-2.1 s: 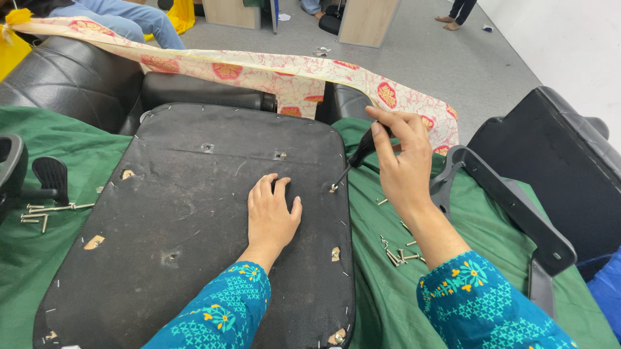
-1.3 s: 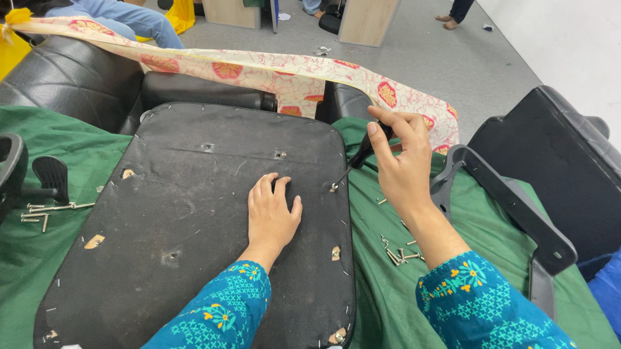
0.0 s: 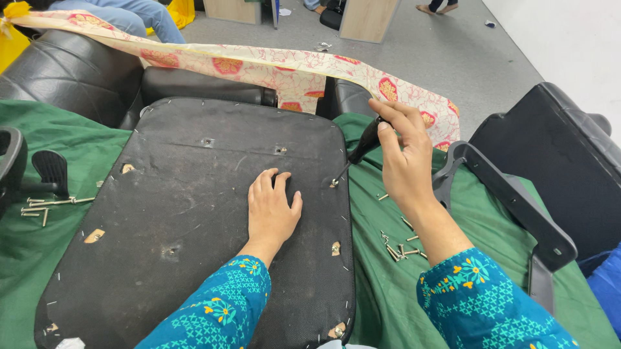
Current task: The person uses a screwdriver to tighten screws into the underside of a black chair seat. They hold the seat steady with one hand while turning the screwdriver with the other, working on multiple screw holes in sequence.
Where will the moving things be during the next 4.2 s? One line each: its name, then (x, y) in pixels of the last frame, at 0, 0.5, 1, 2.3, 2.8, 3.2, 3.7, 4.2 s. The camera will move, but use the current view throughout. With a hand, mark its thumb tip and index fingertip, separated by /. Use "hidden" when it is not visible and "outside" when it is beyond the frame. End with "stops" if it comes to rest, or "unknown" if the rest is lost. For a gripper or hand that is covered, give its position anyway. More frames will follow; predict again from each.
left hand: (297, 193)/(285, 174) (297, 194)/(285, 174) (301, 196)/(285, 171) (251, 233)/(244, 211) (252, 232)/(245, 211) (240, 218)/(218, 195) (194, 187)/(159, 174) (196, 188)/(162, 175)
right hand: (380, 125)/(373, 103) (373, 126)/(369, 105) (371, 119)/(368, 109) (365, 122)/(359, 104) (367, 123)/(360, 104) (375, 129)/(370, 103) (381, 128)/(375, 104) (380, 131)/(376, 107)

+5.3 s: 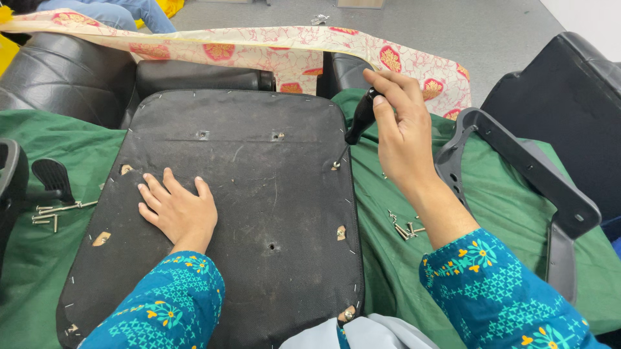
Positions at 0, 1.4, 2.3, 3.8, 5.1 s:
right hand: (377, 98)/(369, 72) (361, 102)/(355, 80) (369, 102)/(359, 76) (377, 105)/(372, 81) (372, 106)/(366, 86)

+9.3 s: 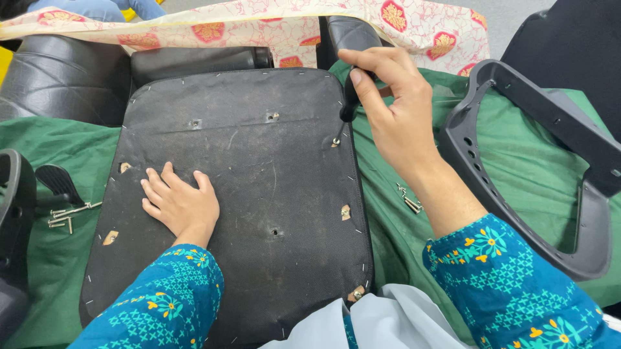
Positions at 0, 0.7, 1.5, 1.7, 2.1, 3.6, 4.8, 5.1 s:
right hand: (354, 72)/(346, 49) (359, 74)/(347, 46) (346, 78)/(352, 53) (361, 76)/(357, 42) (360, 73)/(355, 49) (360, 72)/(349, 47) (370, 75)/(356, 48) (354, 79)/(351, 59)

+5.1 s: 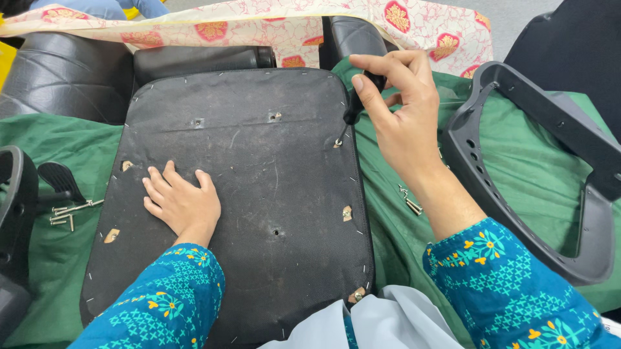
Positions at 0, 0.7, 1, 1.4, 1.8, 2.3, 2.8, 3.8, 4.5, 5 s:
black-handled screwdriver: (354, 108) (355, 108) (357, 106) (356, 107) (351, 111) (367, 124) (357, 112) stops
right hand: (359, 80)/(355, 59) (358, 79)/(353, 60) (369, 76)/(358, 50) (369, 82)/(356, 50) (347, 85)/(349, 64) (356, 82)/(363, 83) (367, 82)/(355, 61) (359, 77)/(351, 60) (363, 75)/(352, 52) (349, 83)/(353, 62)

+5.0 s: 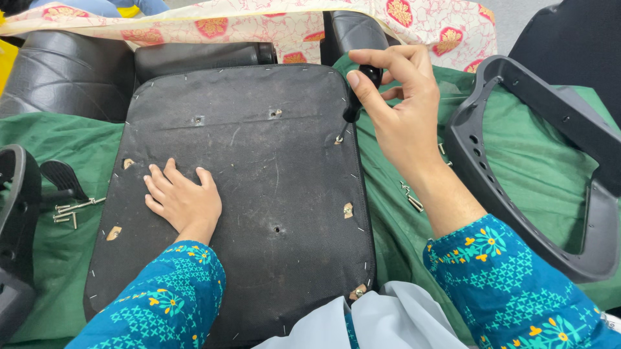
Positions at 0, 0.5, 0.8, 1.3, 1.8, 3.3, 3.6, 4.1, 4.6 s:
black-handled screwdriver: (355, 104) (352, 104) (353, 104) (354, 104) (357, 107) (377, 117) (413, 105) (365, 172) (420, 172)
left hand: (200, 171)/(167, 161) (199, 172)/(167, 162) (199, 172)/(167, 162) (199, 171)/(166, 161) (200, 171)/(167, 162) (304, 168)/(281, 138) (346, 148)/(328, 133) (346, 135)/(341, 133) (391, 147)/(395, 121)
right hand: (350, 78)/(355, 57) (356, 76)/(351, 54) (368, 78)/(357, 53) (364, 84)/(357, 52) (352, 79)/(351, 60) (378, 100)/(398, 84) (436, 113)/(442, 118) (364, 182)/(364, 163) (407, 163)/(406, 172)

